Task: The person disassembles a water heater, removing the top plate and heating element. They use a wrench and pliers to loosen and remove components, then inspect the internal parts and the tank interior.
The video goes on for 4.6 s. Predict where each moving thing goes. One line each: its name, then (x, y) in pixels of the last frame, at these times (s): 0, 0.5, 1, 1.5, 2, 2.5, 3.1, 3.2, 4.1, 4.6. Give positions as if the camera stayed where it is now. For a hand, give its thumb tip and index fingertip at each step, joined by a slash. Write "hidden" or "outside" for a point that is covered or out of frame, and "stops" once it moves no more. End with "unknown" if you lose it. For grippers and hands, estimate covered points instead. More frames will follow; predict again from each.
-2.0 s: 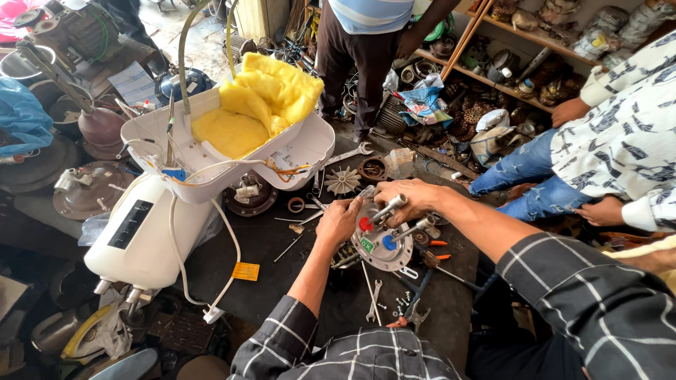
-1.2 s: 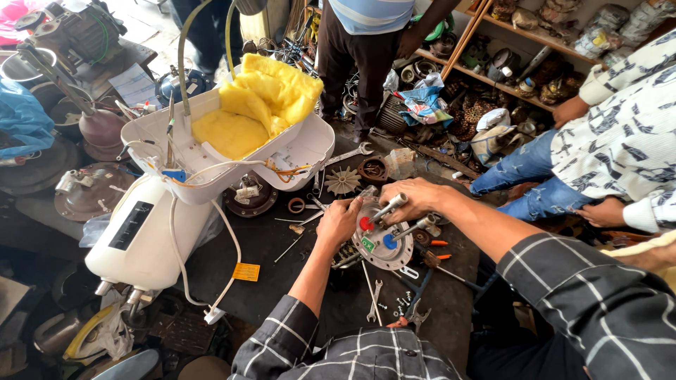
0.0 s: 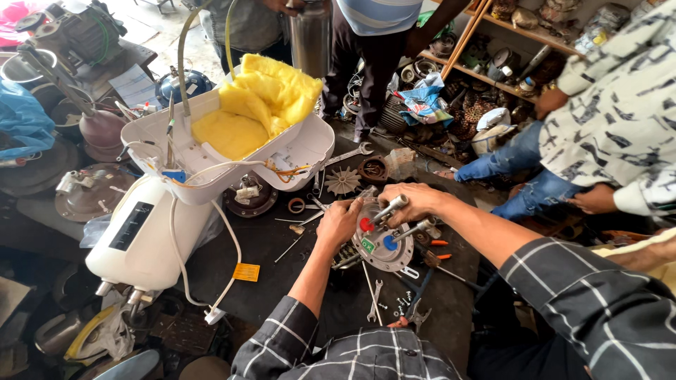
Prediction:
round metal flange plate with pipes: (383, 240) (383, 240) (342, 217) (303, 199) (294, 214) (287, 244) (275, 267) (275, 271) (283, 268) (291, 277)
scaled heating coil: (346, 256) (346, 256) (329, 247) (312, 238) hidden hidden (315, 258) (316, 261) (320, 259) (327, 271)
left hand: (362, 198)/(358, 202) (361, 199)/(357, 207) (315, 184)/(327, 194) (279, 184)/(285, 182) (273, 199)/(279, 195) (275, 218)/(272, 218) (251, 247)/(260, 243) (258, 258)/(262, 249) (289, 310)/(263, 258) (292, 316)/(283, 240)
right hand: (391, 230)/(388, 212) (397, 214)/(403, 204) (395, 274)/(399, 265) (324, 244)/(329, 202) (318, 245)/(315, 219) (330, 228)/(315, 238) (333, 254)/(331, 249) (334, 256)/(330, 253) (341, 260)/(342, 250) (343, 270)/(343, 258)

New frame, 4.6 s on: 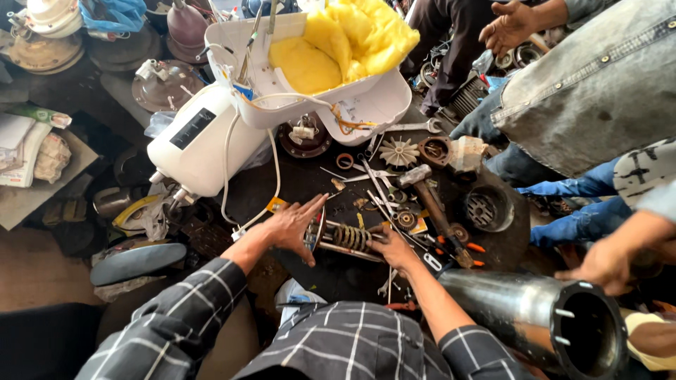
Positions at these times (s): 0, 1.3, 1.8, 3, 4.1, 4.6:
round metal flange plate with pipes: (318, 230) (319, 242) (324, 241) (328, 245) (340, 259) (278, 229)
scaled heating coil: (352, 237) (350, 240) (356, 240) (412, 241) (418, 270) (410, 264)
left hand: (309, 267)/(324, 194) (329, 215)/(316, 205) (329, 219)/(313, 203) (330, 206)/(312, 196) (294, 263)/(319, 203) (255, 253)/(255, 185)
right hand: (368, 242)/(371, 231) (366, 243)/(371, 234) (364, 245)/(373, 235) (415, 247)/(417, 238) (421, 269)/(419, 267) (418, 284)/(428, 278)

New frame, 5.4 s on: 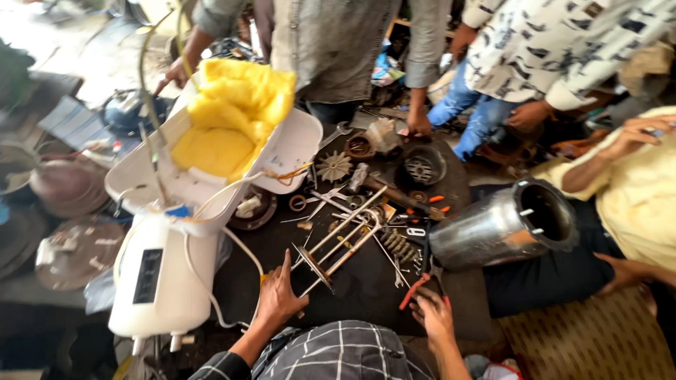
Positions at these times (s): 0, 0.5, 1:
round metal flange plate with pipes: (314, 268) (337, 279) (337, 279)
red-handled pliers: (429, 277) (426, 289) (441, 295)
left hand: (304, 298)/(283, 248) (301, 275)/(296, 241) (348, 269)/(347, 231)
right hand: (420, 299)/(417, 292) (432, 292)/(429, 282) (409, 333)/(425, 315)

